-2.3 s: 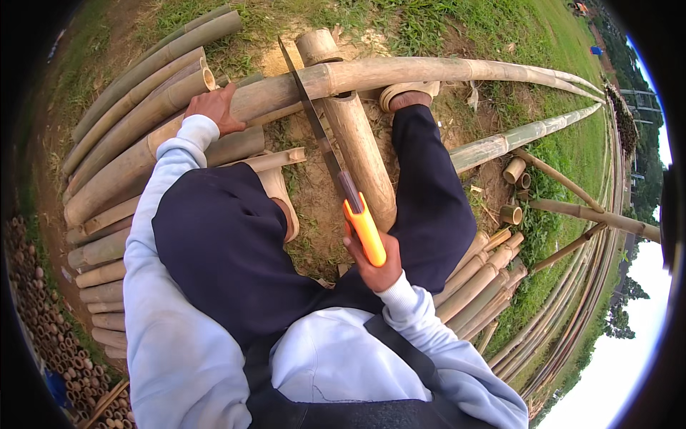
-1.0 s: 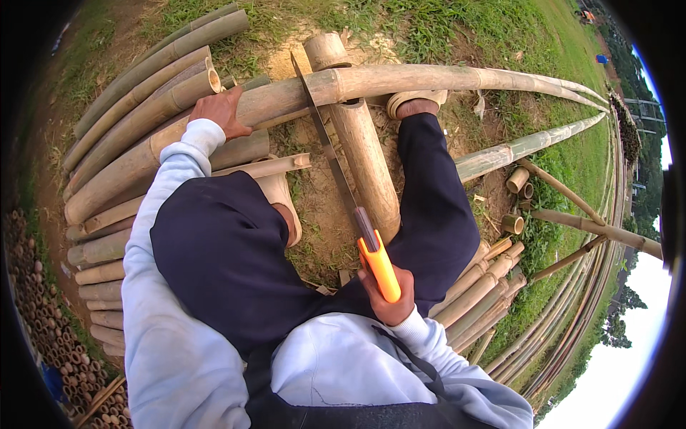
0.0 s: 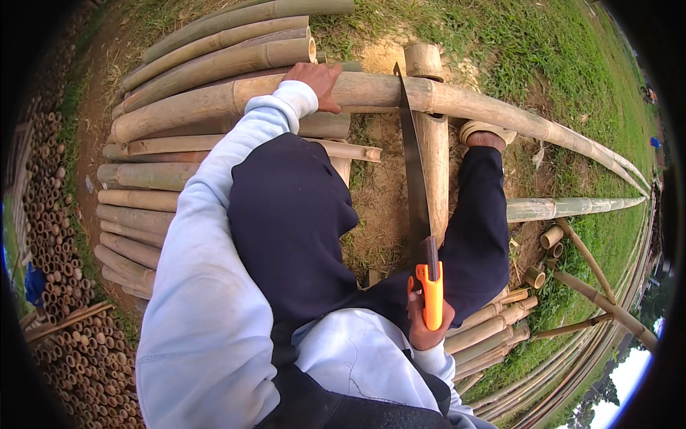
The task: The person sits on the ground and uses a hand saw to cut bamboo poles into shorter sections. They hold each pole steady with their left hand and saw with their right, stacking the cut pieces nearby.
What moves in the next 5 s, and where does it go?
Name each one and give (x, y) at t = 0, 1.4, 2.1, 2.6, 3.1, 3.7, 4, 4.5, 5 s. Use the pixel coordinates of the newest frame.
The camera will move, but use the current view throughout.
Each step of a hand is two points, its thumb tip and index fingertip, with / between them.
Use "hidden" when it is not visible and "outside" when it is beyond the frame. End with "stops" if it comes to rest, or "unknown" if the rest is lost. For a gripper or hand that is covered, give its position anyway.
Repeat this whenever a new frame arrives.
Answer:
hand saw with orange handle: (422, 220) (412, 117) (408, 117) (410, 118) (409, 130) (404, 104) (405, 106) (402, 164) (405, 128)
tan bamboo section: (230, 99) (236, 93) (238, 92) (235, 94) (239, 90) (239, 86) (240, 86) (239, 86) (231, 86)
left hand: (334, 108)/(328, 77) (326, 106)/(324, 73) (328, 107)/(324, 76) (326, 103)/(325, 69) (324, 106)/(323, 71) (324, 105)/(323, 60) stops
right hand: (411, 284)/(415, 286) (390, 161)/(401, 153) (390, 171)/(394, 174) (391, 173)/(398, 173) (392, 187)/(397, 187) (384, 149)/(396, 142) (386, 148)/(396, 147) (382, 215)/(387, 206) (388, 183)/(396, 186)

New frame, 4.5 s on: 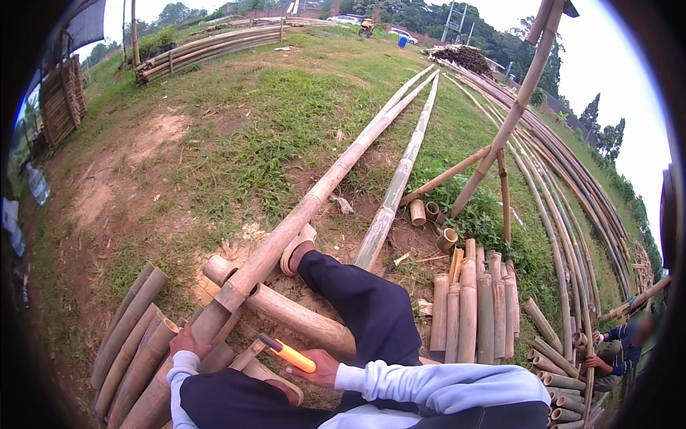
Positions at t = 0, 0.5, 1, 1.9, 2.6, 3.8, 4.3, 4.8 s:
hand saw with orange handle: (263, 338) (244, 321) (233, 313) (295, 352) (237, 308) (249, 320) (235, 307) (234, 304)
right hand: (286, 371)/(288, 363) (270, 353)/(279, 349) (262, 345)/(270, 342) (328, 381)/(327, 375) (265, 342)/(275, 342) (284, 356)/(291, 353) (268, 344)/(278, 343) (265, 340)/(276, 340)

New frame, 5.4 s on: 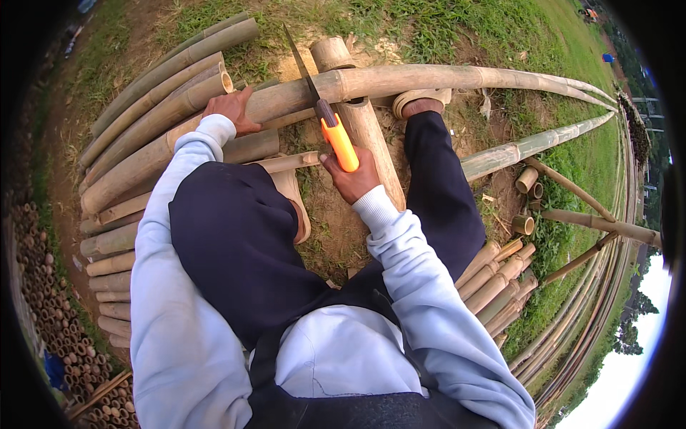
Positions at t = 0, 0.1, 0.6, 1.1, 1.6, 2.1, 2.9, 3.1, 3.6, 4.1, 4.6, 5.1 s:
hand saw with orange handle: (322, 106) (328, 135) (320, 109) (322, 106) (329, 115) (338, 151) (321, 109) (351, 187) (343, 159) (327, 130) (323, 117) (323, 110)
tan bamboo section: (169, 139) (166, 145) (169, 144) (175, 147) (176, 146) (173, 149) (168, 149) (177, 152) (178, 153) (175, 153) (168, 146) (170, 142)
right hand: (327, 167)/(337, 175) (335, 198)/(343, 202) (330, 174)/(340, 183) (336, 163)/(344, 175) (339, 181)/(345, 185) (350, 219)/(354, 217) (329, 172)/(337, 178) (365, 267)/(368, 260) (357, 233)/(358, 227) (344, 196)/(350, 199) (332, 181)/(341, 188) (331, 173)/(339, 181)

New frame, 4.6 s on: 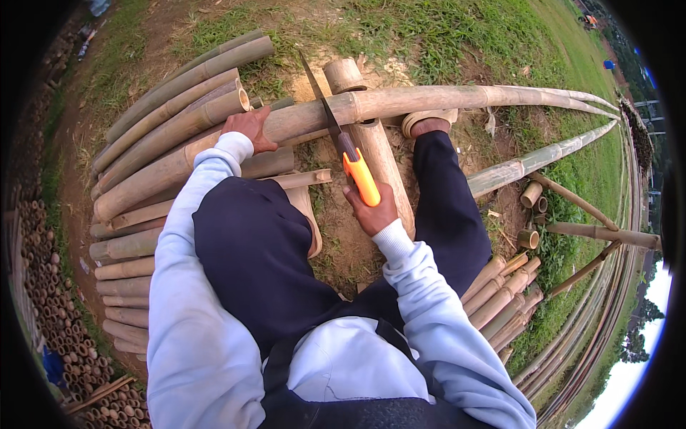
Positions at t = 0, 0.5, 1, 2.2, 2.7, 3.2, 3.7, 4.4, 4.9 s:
hand saw with orange handle: (340, 136) (340, 130) (348, 149) (341, 126) (341, 128) (343, 145) (339, 133) (354, 193) (340, 164)
right hand: (347, 198)/(355, 205) (346, 191)/(353, 198) (356, 210)/(363, 214) (344, 182)/(355, 192) (346, 188)/(355, 196) (353, 211)/(360, 215) (352, 186)/(354, 193) (359, 252)/(362, 244) (345, 223)/(350, 217)

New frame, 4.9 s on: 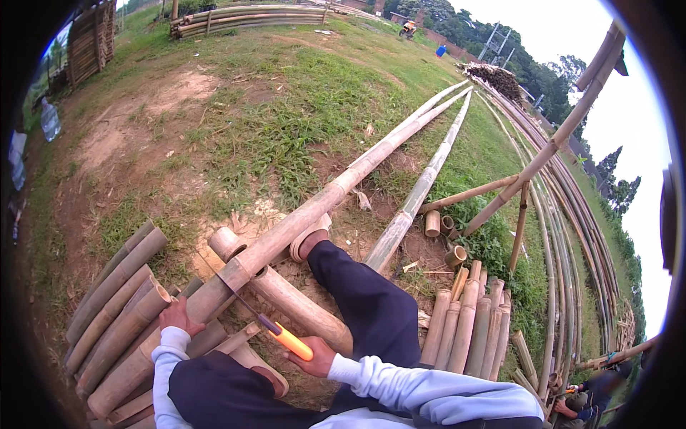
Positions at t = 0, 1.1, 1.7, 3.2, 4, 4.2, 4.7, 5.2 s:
hand saw with orange handle: (257, 315) (254, 307) (270, 323) (271, 321) (266, 315) (263, 317) (258, 309) (261, 311)
right hand: (286, 356)/(289, 349) (273, 344)/(277, 339) (299, 363)/(303, 359) (303, 363)/(304, 356) (307, 360)/(306, 355) (295, 356)/(301, 353) (287, 350)/(293, 348) (290, 353)/(294, 350)

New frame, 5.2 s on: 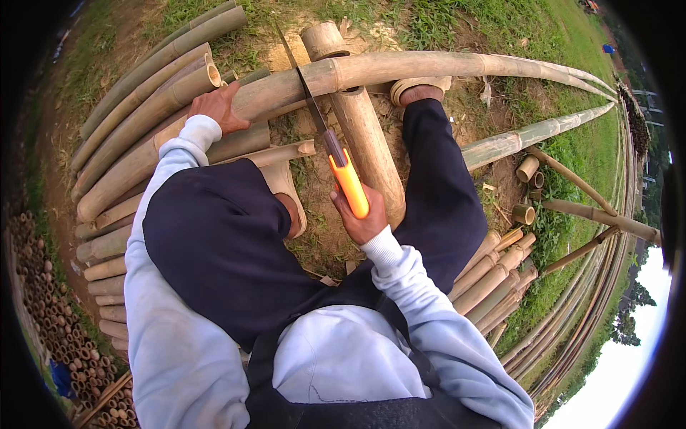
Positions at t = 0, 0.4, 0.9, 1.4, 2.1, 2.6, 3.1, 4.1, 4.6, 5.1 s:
hand saw with orange handle: (327, 134) (318, 99) (322, 110) (321, 113) (409, 104) (411, 88) (445, 100) (492, 125) (504, 122) (523, 118)
tan bamboo section: (155, 143) (157, 137) (158, 138) (167, 145) (123, 160) (101, 121) (121, 95) stops
gray-green bamboo section: (234, 143) (234, 143) (234, 143) (234, 143) (234, 143) (234, 143) (234, 143) (142, 178) (61, 177) (86, 132)
left hand: (243, 121)/(233, 91) (246, 121)/(239, 83) (245, 121)/(237, 83) (246, 140)/(241, 108) (207, 136)/(203, 93) (173, 83)/(165, 49) (200, 94)/(197, 68) (261, 155)/(253, 133) (198, 65)/(179, 37) (216, 54)/(193, 33)
right hand: (334, 200)/(340, 198) (325, 164)/(334, 168) (330, 177)/(338, 180) (335, 176)/(339, 171) (426, 196)/(424, 191) (428, 190)/(427, 190) (450, 192)/(444, 200) (484, 215)/(479, 221) (493, 215)/(484, 226) (509, 215)/(498, 227)

